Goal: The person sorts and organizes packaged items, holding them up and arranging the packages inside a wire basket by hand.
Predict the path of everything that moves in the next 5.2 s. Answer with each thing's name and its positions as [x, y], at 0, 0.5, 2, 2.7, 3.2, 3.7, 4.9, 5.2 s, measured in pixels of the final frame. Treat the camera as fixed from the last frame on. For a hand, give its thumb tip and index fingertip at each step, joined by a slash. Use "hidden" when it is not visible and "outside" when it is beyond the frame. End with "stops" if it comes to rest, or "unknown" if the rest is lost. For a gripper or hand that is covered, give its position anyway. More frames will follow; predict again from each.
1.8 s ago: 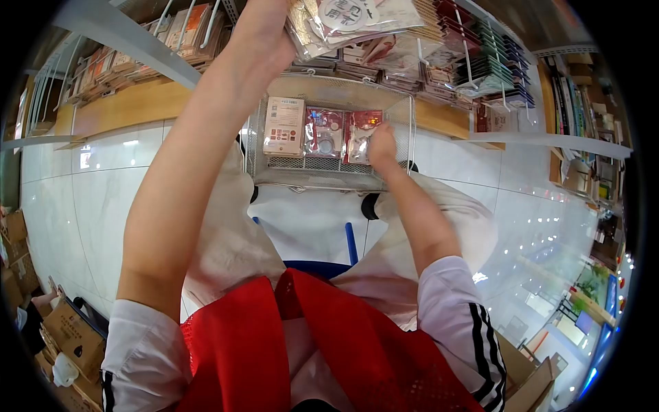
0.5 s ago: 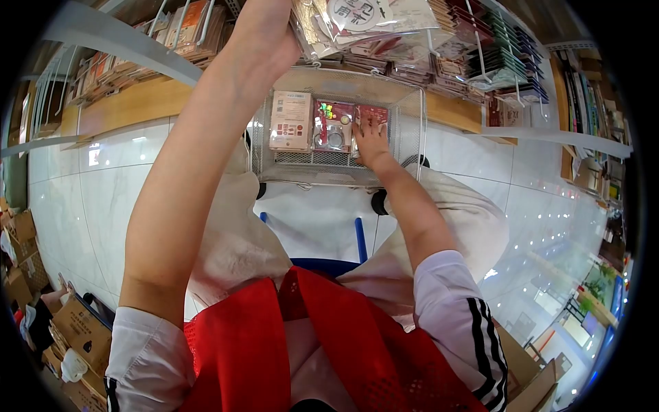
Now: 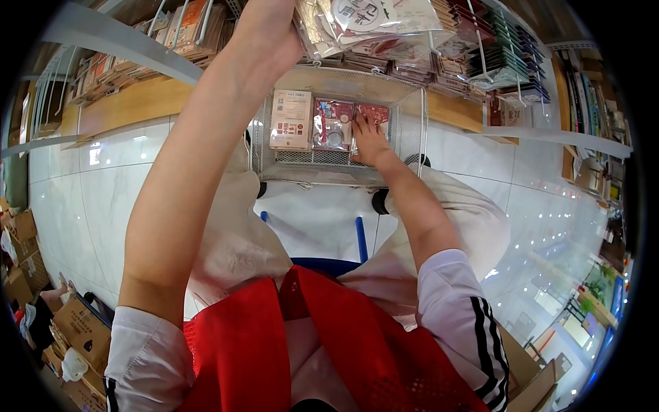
bunch of red-topped bookmark packets: [362, 23] [356, 21] [372, 32] [383, 48] [390, 36] [384, 39] [370, 42] [387, 104]
red-topped bookmark packet: [373, 126] [372, 125] [399, 139] [399, 139] hidden hidden hidden hidden
red-backed bookmark packet: hidden hidden [469, 61] [397, 140] [369, 132] [371, 127] [398, 154] [398, 154]
red-topped calligraphy bookmark packet: hidden hidden hidden hidden hidden hidden [378, 34] [415, 34]
left hand: outside outside outside outside outside outside [375, 19]/[372, 21] [367, 33]/[386, 46]
right hand: [353, 159]/[355, 121] [354, 159]/[358, 120] [495, 45]/[480, 39] [407, 111]/[408, 101] [383, 114]/[385, 104] [357, 163]/[360, 118] [429, 64]/[427, 66] [462, 40]/[458, 41]

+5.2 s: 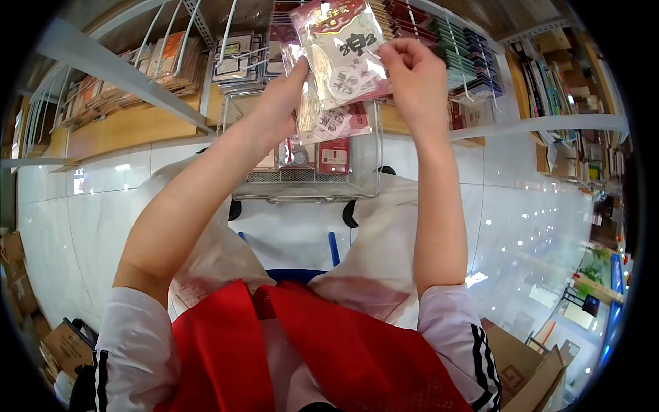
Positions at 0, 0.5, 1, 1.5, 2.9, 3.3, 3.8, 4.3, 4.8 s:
bunch of red-topped bookmark packets: [329, 115] [343, 124] [359, 136] [346, 137] [316, 114] [286, 55] [291, 53] [288, 60] [293, 63]
red-topped calligraphy bookmark packet: [342, 51] [337, 67] [334, 70] [334, 73] [350, 52] [359, 138] [334, 138] stops
left hand: [306, 57]/[327, 66] [304, 67]/[338, 74] [314, 86]/[348, 95] [305, 83]/[342, 92] [335, 60]/[331, 52] outside outside outside outside
right hand: [381, 48]/[382, 50] [375, 46]/[377, 37] [373, 43]/[371, 31] [357, 76]/[360, 78] [336, 94]/[373, 43] [372, 159]/[362, 133] [313, 157]/[333, 132] stops

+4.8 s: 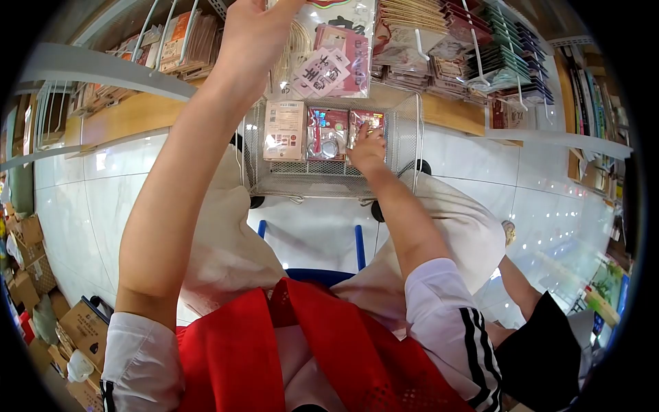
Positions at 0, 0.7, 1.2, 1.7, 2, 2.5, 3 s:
bunch of red-topped bookmark packets: [324, 51] [363, 40] [346, 107] [348, 45] [374, 92] [384, 102] [382, 122]
red-backed bookmark packet: [324, 51] [363, 40] [363, 61] [479, 9] [471, 38] [366, 29] [374, 51]
left hand: outside outside [353, 22]/[351, 25] outside [350, 17]/[376, 31] outside/[354, 4] [339, 24]/[360, 26]
right hand: [344, 150]/[368, 123] [366, 131]/[382, 146] [396, 71]/[403, 83] [514, 33]/[496, 23] [533, 49]/[497, 26] [421, 49]/[422, 27] [431, 52]/[404, 54]

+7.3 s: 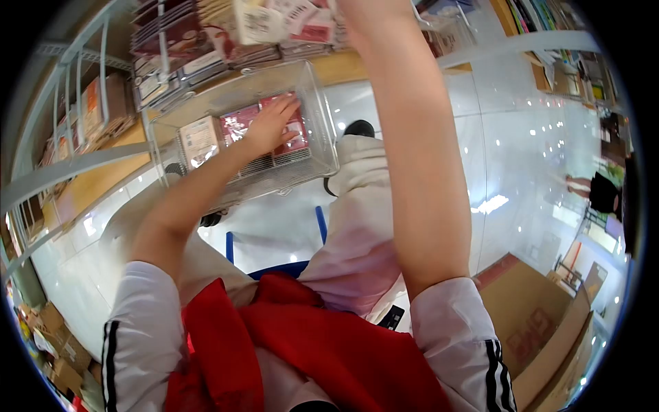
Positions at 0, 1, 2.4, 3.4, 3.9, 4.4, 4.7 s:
bunch of red-topped bookmark packets: [286, 21] [259, 125] [283, 118] stops
thick bunch of red-topped bookmark packets: hidden outside outside [330, 46] [311, 110] [247, 133] [204, 97]
red-backed bookmark packet with round tags: hidden hidden hidden hidden hidden [239, 137] [206, 93]
left hand: [292, 133]/[296, 105] [250, 131]/[253, 126] [296, 138]/[278, 128] [274, 148]/[265, 134] [247, 150]/[264, 99] [193, 154]/[240, 130] [186, 117]/[193, 92]
right hand: outside outside outside [350, 26]/[330, 11] [345, 75]/[322, 27] [240, 31]/[246, 28] [213, 62]/[227, 45]

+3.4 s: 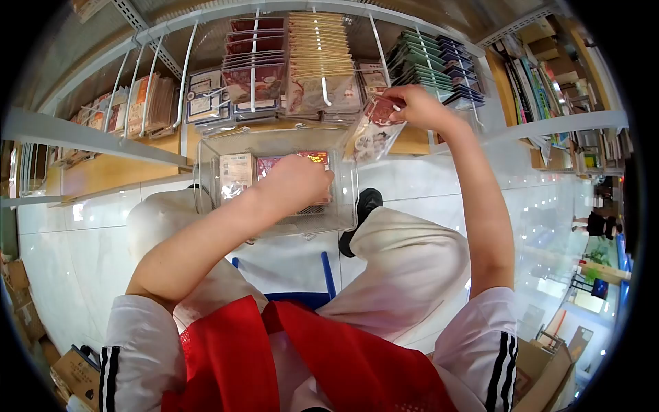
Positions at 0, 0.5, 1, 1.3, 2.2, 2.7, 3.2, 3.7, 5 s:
thick bunch of red-topped bookmark packets: [375, 126] [370, 176] [317, 180] [289, 142] [245, 100] [240, 97] [254, 105] [258, 93] hidden
red-backed bookmark packet with round tags: hidden hidden [315, 192] [294, 157] [357, 119] [300, 167] [366, 79] [303, 177] [297, 175]
left hand: [323, 197]/[317, 184] [336, 192]/[335, 159] [291, 183]/[318, 177] [288, 154]/[288, 136] [198, 74]/[215, 73] [172, 48]/[194, 39] [226, 88]/[230, 85] [236, 78]/[239, 76] unknown
right hand: [394, 114]/[382, 98] [404, 161]/[394, 124] [345, 109]/[341, 104] [323, 124]/[324, 111] [377, 111]/[371, 94] [334, 135]/[335, 129] [434, 93]/[406, 82] [352, 160]/[344, 148] [305, 191]/[297, 173]

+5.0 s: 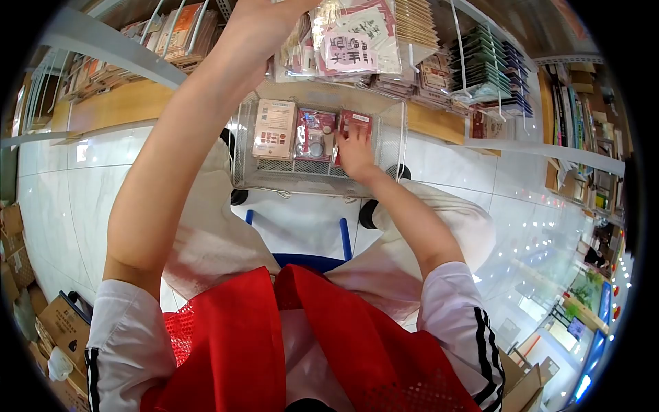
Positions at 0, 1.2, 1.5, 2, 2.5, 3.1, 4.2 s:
thick bunch of red-topped bookmark packets: hidden [340, 37] [353, 52] [379, 71] [355, 41] [360, 99] [332, 34]
red-backed bookmark packet with round tags: [354, 134] [369, 147] [369, 147] [369, 147] [369, 147] [369, 147] hidden
red-topped bookmark packet with square tags: hidden [357, 37] [372, 53] [407, 76] [447, 73] [418, 71] [357, 134]
right hand: [345, 153]/[340, 133] [331, 170]/[341, 154] [426, 97]/[400, 113] [428, 78]/[425, 77] [465, 81]/[460, 76] [394, 93]/[450, 59] [335, 143]/[361, 127]

